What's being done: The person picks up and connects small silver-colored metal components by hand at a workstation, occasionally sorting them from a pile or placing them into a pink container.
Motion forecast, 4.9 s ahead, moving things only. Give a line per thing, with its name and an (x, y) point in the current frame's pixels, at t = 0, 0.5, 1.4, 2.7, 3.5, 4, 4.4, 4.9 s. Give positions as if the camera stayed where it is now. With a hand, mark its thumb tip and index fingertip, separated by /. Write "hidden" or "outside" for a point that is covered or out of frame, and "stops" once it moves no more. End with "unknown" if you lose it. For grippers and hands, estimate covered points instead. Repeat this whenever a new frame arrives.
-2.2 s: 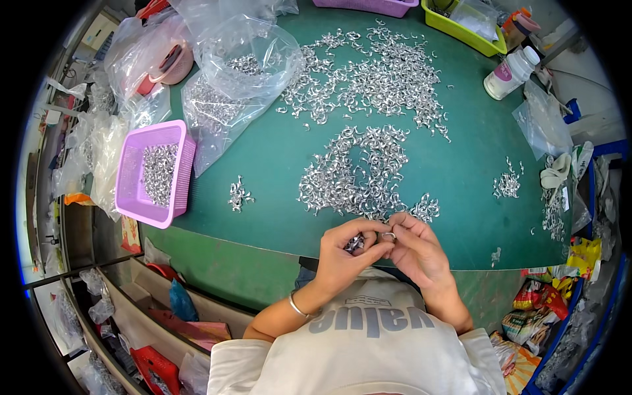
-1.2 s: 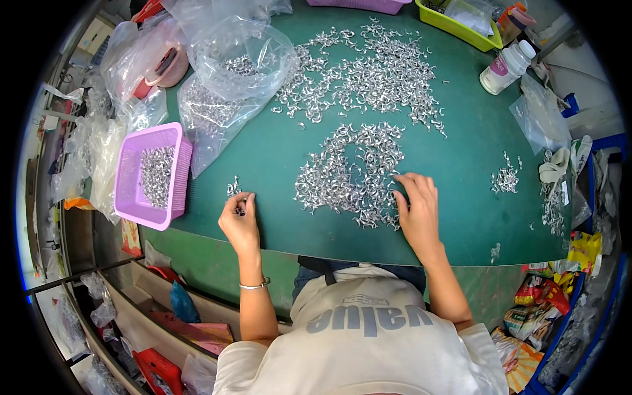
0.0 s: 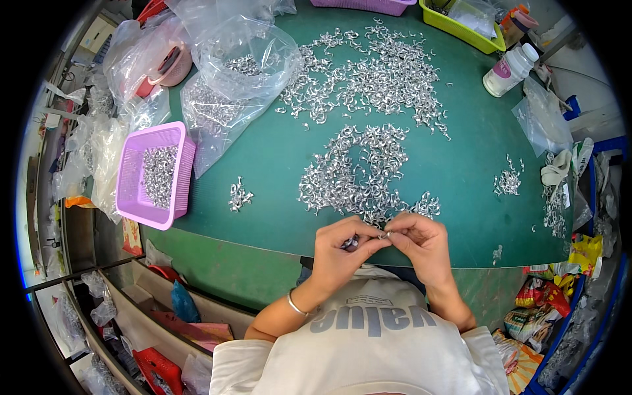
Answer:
handful of small silver metal parts: (350, 243) (359, 242) (359, 229) (366, 246) (359, 227) (358, 235) (366, 249) (370, 252)
left hand: (384, 243)/(379, 235) (367, 225)/(369, 232) (387, 224)/(386, 217) (376, 226)/(385, 233) (382, 220)/(383, 211) (385, 232)/(386, 228) (385, 224)/(389, 235) (375, 236)/(375, 246)
right hand: (391, 236)/(388, 227) (407, 186)/(409, 177) (397, 220)/(394, 214) (398, 224)/(393, 217) (397, 221)/(396, 213) (397, 235)/(396, 221) (398, 229)/(395, 219) (397, 176)/(401, 156)

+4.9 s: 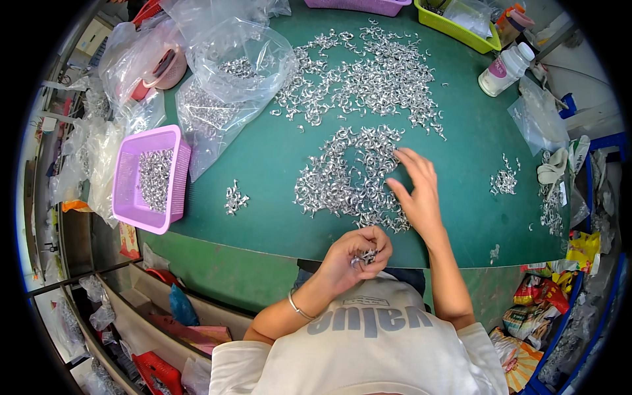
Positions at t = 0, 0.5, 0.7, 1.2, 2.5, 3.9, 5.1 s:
handful of small silver metal parts: (366, 257) (356, 238) (358, 245) (358, 230) (361, 242) hidden hidden
left hand: (371, 241)/(371, 251) (361, 212)/(371, 229) (369, 217)/(382, 224) (380, 226)/(381, 213) (386, 242)/(387, 235) (375, 222)/(387, 227) (365, 225)/(376, 228)
right hand: (393, 179)/(397, 159) (395, 207)/(395, 202) (406, 172)/(408, 167) (396, 208)/(396, 201) (400, 233)/(396, 232) (399, 198)/(402, 190) (383, 151)/(388, 144)

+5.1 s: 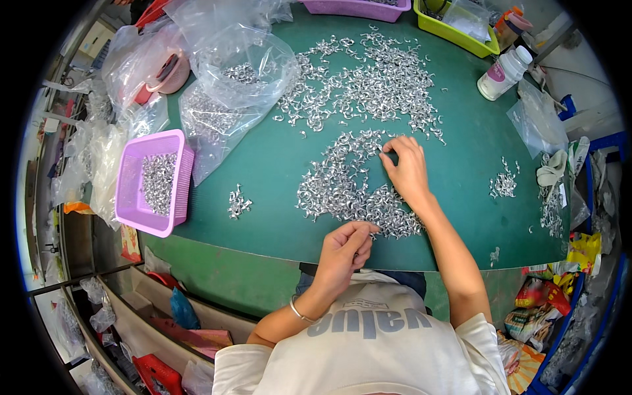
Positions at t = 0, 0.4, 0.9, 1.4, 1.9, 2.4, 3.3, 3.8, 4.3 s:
handful of small silver metal parts: hidden hidden (352, 248) (352, 251) (330, 238) (227, 221) (342, 242) (343, 248) (348, 249)
left hand: (366, 227)/(377, 229) (365, 220)/(371, 217) (375, 238)/(375, 234) (377, 243)/(378, 239) (348, 227)/(349, 227) (238, 203)/(237, 205) (370, 236)/(368, 225) (372, 242)/(370, 231) (375, 245)/(373, 236)
right hand: (383, 155)/(387, 149) (374, 220)/(373, 210) (388, 236)/(383, 228) (392, 233)/(384, 231) (385, 216)/(381, 204) (372, 176)/(363, 168) (381, 229)/(376, 216) (384, 238)/(383, 228) (383, 241)/(383, 229)

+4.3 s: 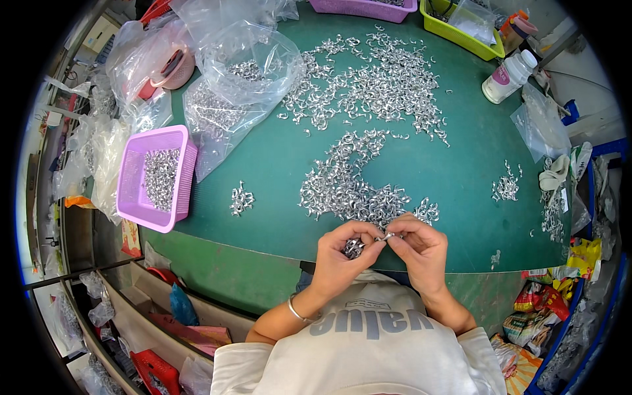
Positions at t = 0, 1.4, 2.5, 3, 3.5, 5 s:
pile of curved silver metal parts: (346, 184) (346, 184) (346, 184) (394, 175) (371, 171) (370, 191)
left hand: (380, 245)/(379, 236) (410, 207)/(418, 203) (401, 211)/(408, 207) (395, 216)/(404, 215) (365, 206)/(374, 205) (362, 223)/(370, 219)
right hand: (388, 241)/(389, 229) (521, 183)/(527, 176) (530, 174)/(526, 164) (399, 139)/(395, 103) (412, 202)/(400, 170) (404, 235)/(400, 215)

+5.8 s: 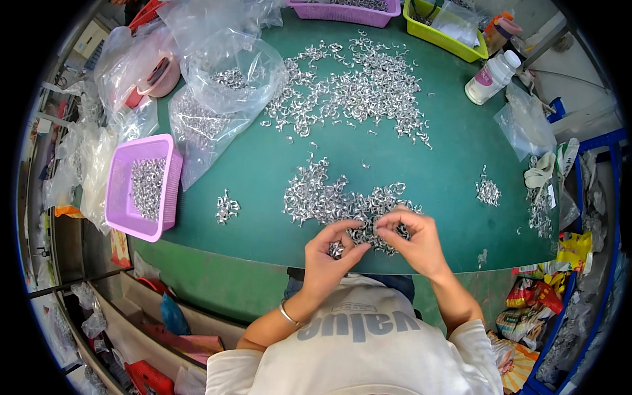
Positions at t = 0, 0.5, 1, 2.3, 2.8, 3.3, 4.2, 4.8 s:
handful of small silver metal parts: (336, 250) (338, 259) (335, 264) (352, 256) (357, 264) (366, 260) (364, 250) (364, 248)
small curved silver metal piece: (375, 228) (372, 247) (373, 251) (379, 252) hidden hidden hidden hidden
small curved silver metal piece: hidden hidden hidden hidden hidden (412, 222) (395, 246) (395, 242)
left hand: (363, 245)/(360, 227) (364, 251)/(365, 242) (364, 257)/(364, 245) (374, 255)/(375, 251) (363, 231)/(360, 257) (377, 235)/(380, 241) (385, 248)/(389, 244) (386, 245)/(391, 239)
right hand: (380, 231)/(378, 224) (380, 256)/(379, 244) (381, 256)/(381, 246) (386, 252)/(388, 245) (412, 198)/(413, 190) (414, 224)/(412, 217) (397, 251)/(400, 242) (400, 248)/(402, 237)

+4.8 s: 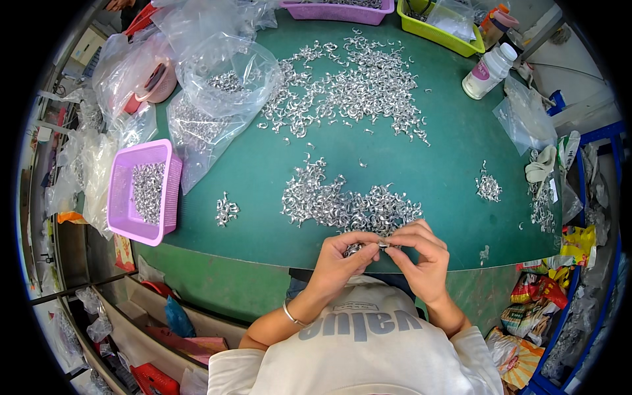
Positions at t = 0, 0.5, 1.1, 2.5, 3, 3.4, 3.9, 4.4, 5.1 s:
handful of small silver metal parts: (353, 250) (352, 248) (357, 247) hidden hidden (250, 321) (265, 371) (204, 311) (259, 309)
left hand: (374, 246)/(380, 240) (373, 246)/(380, 239) (376, 244)/(381, 246) (290, 226)/(300, 240) (283, 271)/(295, 275) (265, 317)/(269, 309) (286, 371)/(284, 364) (215, 300)/(215, 295) (256, 295)/(255, 290)
right hand: (388, 249)/(390, 239) (388, 250)/(389, 240) (390, 246)/(394, 241) (340, 214)/(333, 202) (302, 210)/(299, 201) (285, 289)/(281, 278) (295, 376)/(290, 367) (358, 340)/(358, 333) (494, 286)/(494, 279)

